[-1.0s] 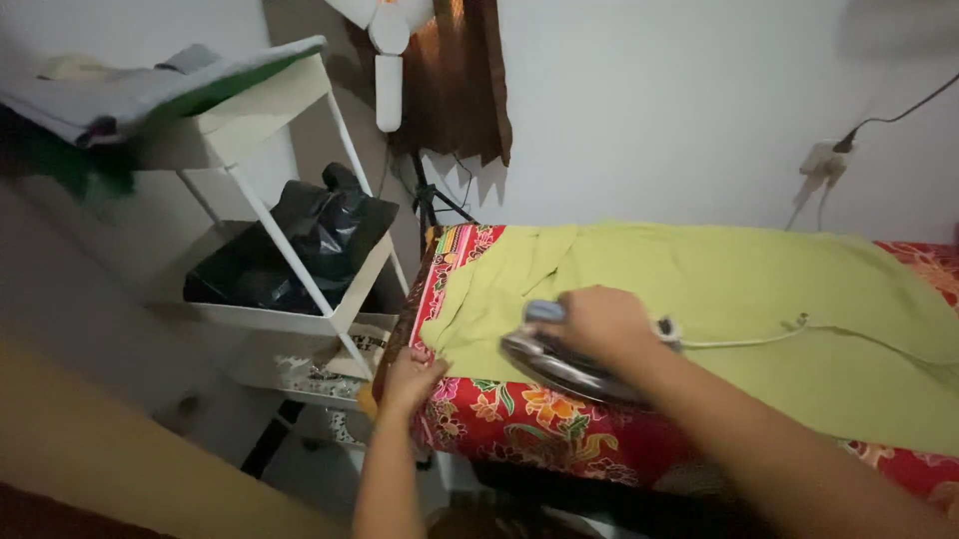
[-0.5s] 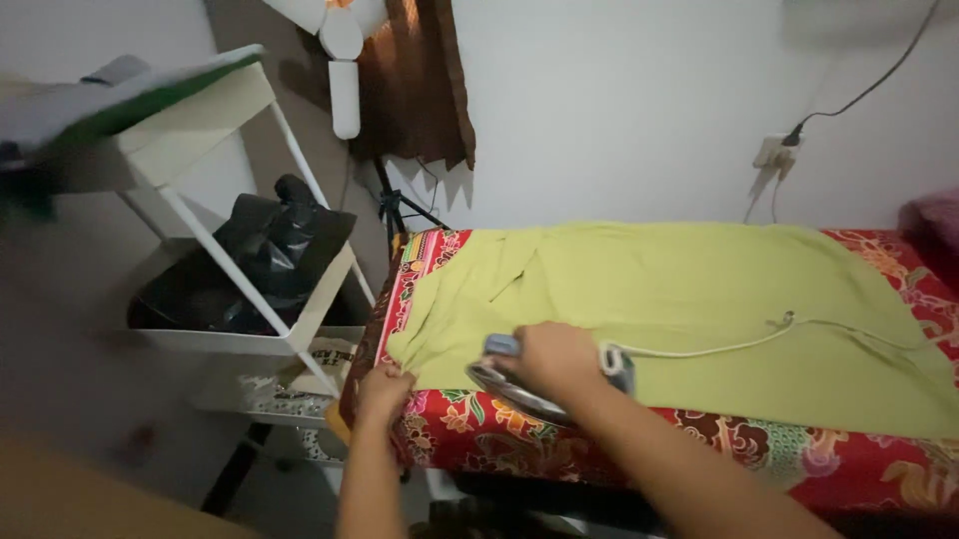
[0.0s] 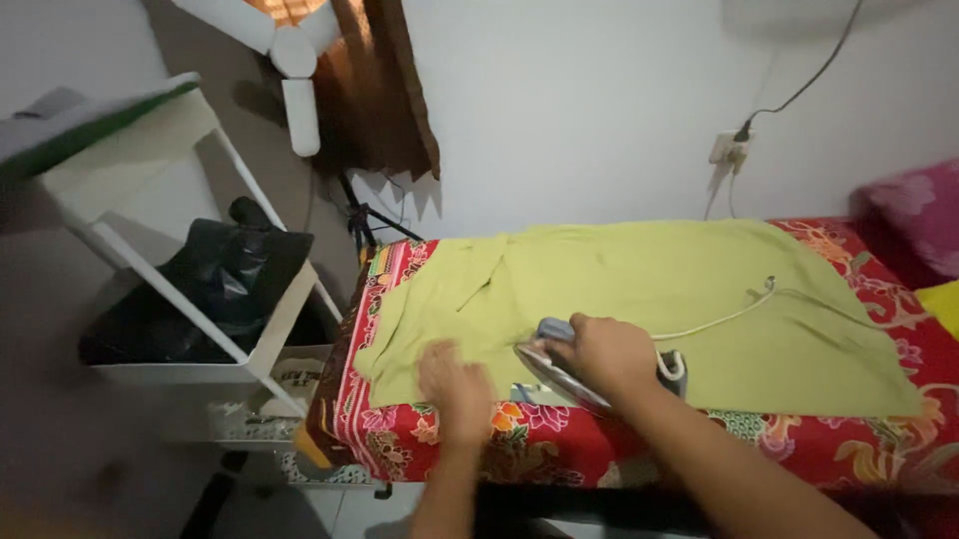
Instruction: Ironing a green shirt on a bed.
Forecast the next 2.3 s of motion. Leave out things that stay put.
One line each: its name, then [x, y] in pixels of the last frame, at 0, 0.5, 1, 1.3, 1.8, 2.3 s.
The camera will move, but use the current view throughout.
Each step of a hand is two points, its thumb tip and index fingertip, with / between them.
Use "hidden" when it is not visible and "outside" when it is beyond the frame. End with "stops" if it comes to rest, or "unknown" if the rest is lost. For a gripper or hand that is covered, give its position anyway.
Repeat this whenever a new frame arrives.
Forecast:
gray clothes iron: [596, 374] [619, 360] [703, 358] [827, 367] [902, 389] [887, 389]
left hand: [468, 368]/[443, 346] [535, 378]/[514, 344] [574, 370]/[547, 337] [615, 368]/[582, 335] [591, 354]/[576, 336] [592, 354]/[578, 338]
right hand: [544, 351]/[581, 343] [567, 328]/[599, 326] [650, 319]/[682, 322] [767, 319]/[802, 332] [850, 353]/[875, 346] [846, 365]/[873, 347]

